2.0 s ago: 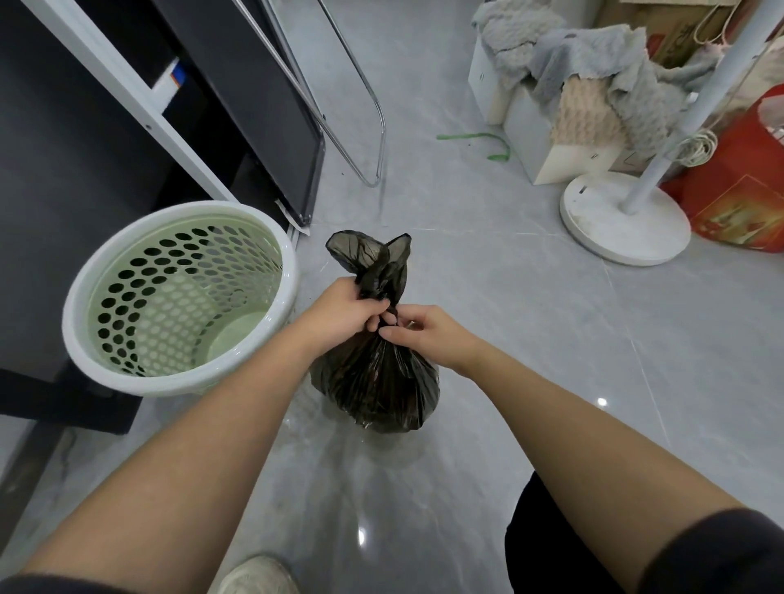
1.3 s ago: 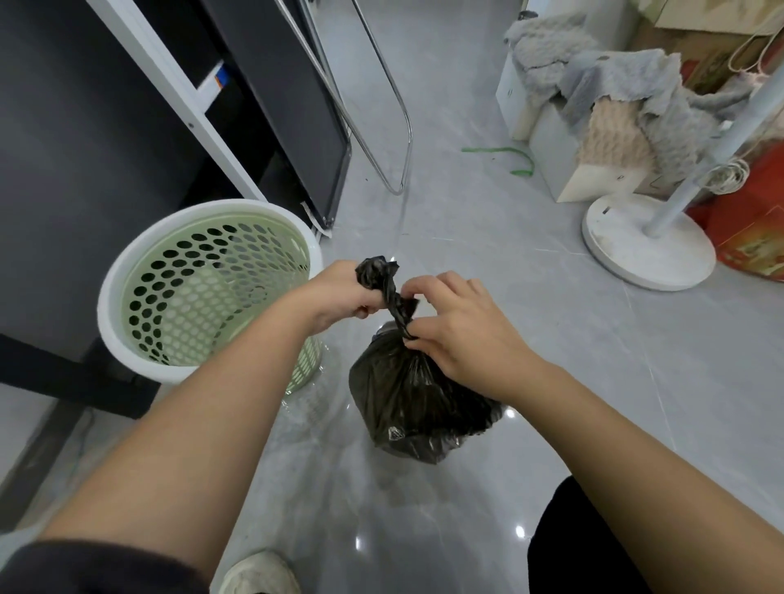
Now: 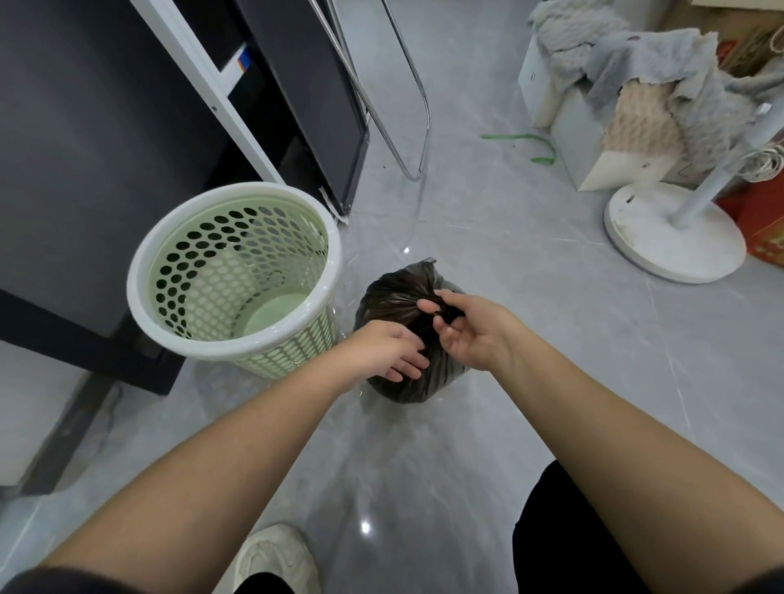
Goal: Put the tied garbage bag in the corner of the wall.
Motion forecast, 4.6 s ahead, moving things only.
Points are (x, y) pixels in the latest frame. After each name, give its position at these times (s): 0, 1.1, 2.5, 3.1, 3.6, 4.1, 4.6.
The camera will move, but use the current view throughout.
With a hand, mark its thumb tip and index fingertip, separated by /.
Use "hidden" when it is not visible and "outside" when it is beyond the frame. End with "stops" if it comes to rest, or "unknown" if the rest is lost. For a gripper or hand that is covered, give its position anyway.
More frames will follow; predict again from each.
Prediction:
knotted black garbage bag: (410, 325) (395, 326) (397, 378) (402, 385) (404, 376) (399, 368) (386, 366)
left hand: (417, 346)/(426, 347) (411, 330)/(416, 326) (396, 301)/(403, 290) (397, 318)/(411, 308) (406, 305)/(410, 302) (399, 293)/(404, 293) (378, 281)/(384, 289)
right hand: (436, 295)/(433, 295) (417, 297)/(414, 300) (400, 320)/(405, 325) (418, 316)/(415, 310) (418, 289)/(417, 291) (415, 289)/(408, 290) (395, 298)/(395, 294)

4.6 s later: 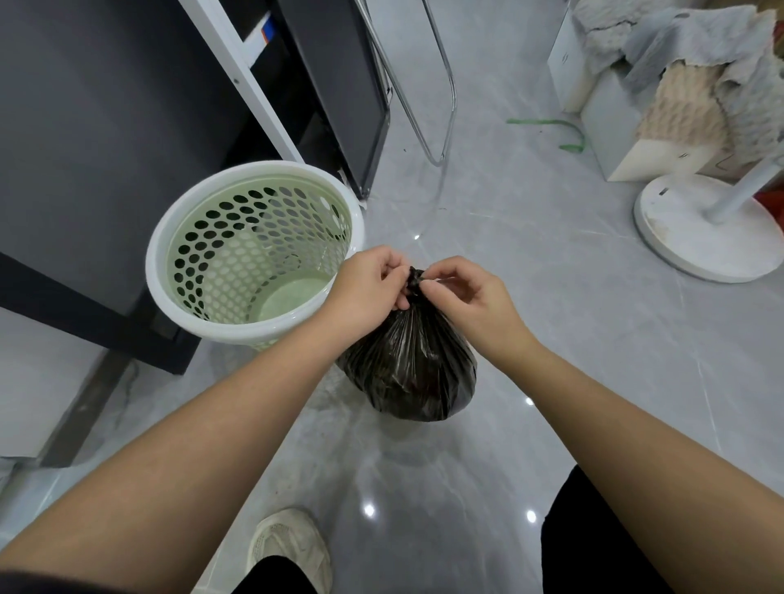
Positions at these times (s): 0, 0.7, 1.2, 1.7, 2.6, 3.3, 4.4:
knotted black garbage bag: (410, 358) (414, 354) (420, 304) (420, 356) (373, 317) (593, 254) hidden
green perforated wastebasket: (257, 257) (257, 257) (257, 257) (281, 268) (243, 263) (246, 257) (246, 257)
left hand: (404, 268)/(411, 277) (402, 268)/(408, 276) (386, 206)/(391, 215) (315, 313)/(322, 293) (256, 318)/(255, 313) (625, 287)/(581, 218) unknown
right hand: (423, 287)/(423, 283) (409, 289)/(401, 289) (389, 234)/(389, 238) (430, 297)/(422, 295) (408, 293)/(404, 287) (626, 262)/(603, 253) unknown

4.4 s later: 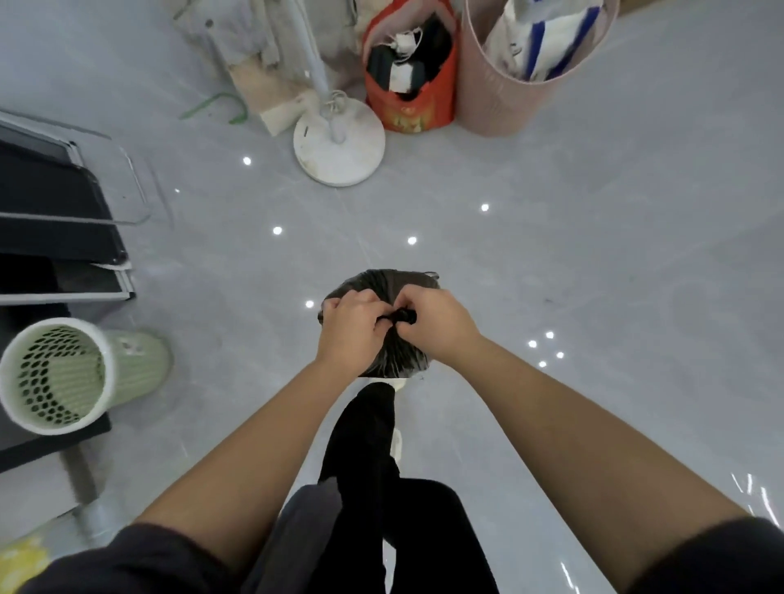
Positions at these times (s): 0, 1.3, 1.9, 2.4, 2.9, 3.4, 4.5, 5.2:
knotted black garbage bag: (386, 321) outside outside outside outside outside outside outside
left hand: (384, 316)/(393, 308) outside outside outside outside outside outside outside
right hand: (400, 321)/(395, 310) outside outside outside outside outside outside outside

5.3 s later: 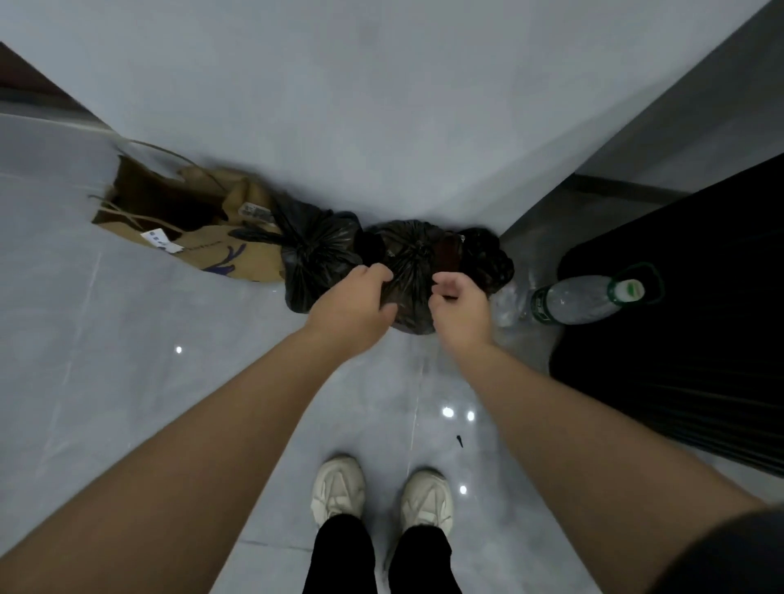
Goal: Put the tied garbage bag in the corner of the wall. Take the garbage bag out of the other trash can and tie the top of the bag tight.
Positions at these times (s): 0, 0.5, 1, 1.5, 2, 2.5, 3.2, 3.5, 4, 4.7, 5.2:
left hand: (395, 300)/(389, 269) outside unknown
right hand: (435, 296)/(432, 277) outside/(352, 516) unknown

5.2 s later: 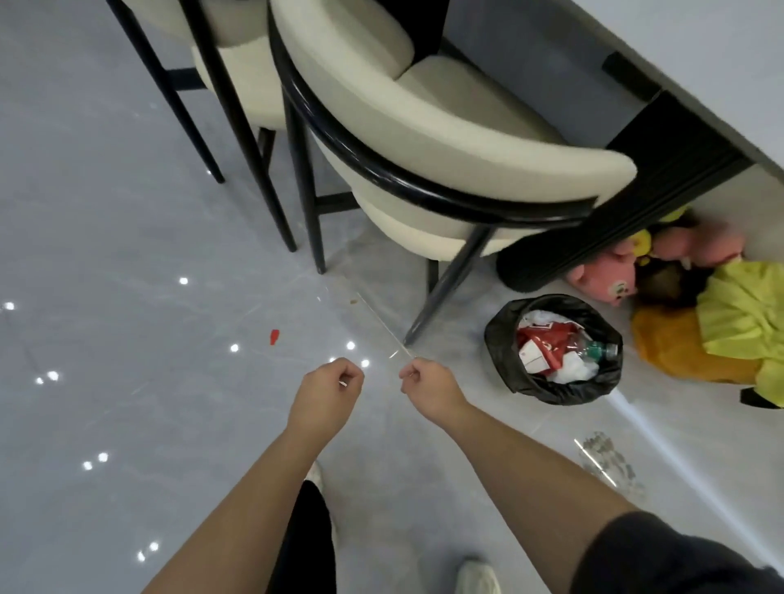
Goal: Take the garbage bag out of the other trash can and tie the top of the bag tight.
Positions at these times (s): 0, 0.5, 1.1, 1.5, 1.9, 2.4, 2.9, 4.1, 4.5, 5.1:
black garbage bag with red and white trash: (554, 349) (554, 349) (540, 375) (527, 376) (518, 369) (519, 368) (523, 372) (526, 365) (524, 364) (527, 369)
beige plastic trash can: (551, 354) (551, 354) (544, 386) (547, 399) (556, 418) stops
left hand: (358, 376)/(363, 381) (461, 384)/(463, 390) (493, 371)/(485, 376) (475, 359)/(470, 366) (463, 356)/(459, 361) (463, 376)/(466, 372) (465, 387)/(466, 386) (476, 313)/(479, 321) (482, 325)/(459, 330) (493, 331)/(488, 307)
right hand: (410, 378)/(398, 381) (521, 378)/(528, 365) (497, 391)/(504, 395) (549, 372)/(547, 368) (577, 363)/(558, 367) (553, 393)/(546, 391) (559, 389)/(543, 383) (599, 321)/(598, 321) (578, 321)/(577, 324) (561, 333)/(547, 327)

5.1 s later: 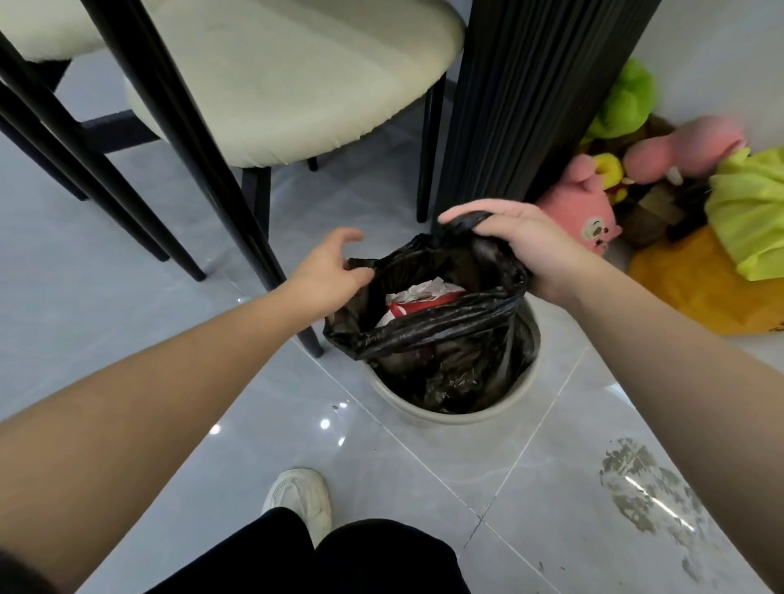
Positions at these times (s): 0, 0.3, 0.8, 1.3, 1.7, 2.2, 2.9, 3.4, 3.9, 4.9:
black garbage bag with red and white trash: (439, 321) (442, 322) (445, 323) (455, 319) (454, 307) (460, 261) (429, 250) (403, 384) (395, 398) (382, 392)
beige plastic trash can: (451, 374) (451, 374) (451, 374) (454, 372) (461, 372) (467, 375) (579, 311) (576, 301) (566, 293) (566, 293)
left hand: (372, 268)/(363, 235) (429, 272)/(438, 229) (419, 262)/(413, 268) (394, 225)/(409, 231) (401, 191)/(424, 195) (410, 100)/(449, 97) outside (354, 234)/(375, 238) (379, 306)/(388, 311) (387, 315)/(389, 319)
right hand: (473, 234)/(441, 224) (452, 244)/(426, 241) (530, 272)/(524, 284) (537, 331)/(536, 338) (539, 346)/(535, 352) (539, 338)/(536, 338) (598, 356)/(588, 344) (576, 335)/(555, 351) (439, 350)/(442, 343) (407, 355)/(415, 355)

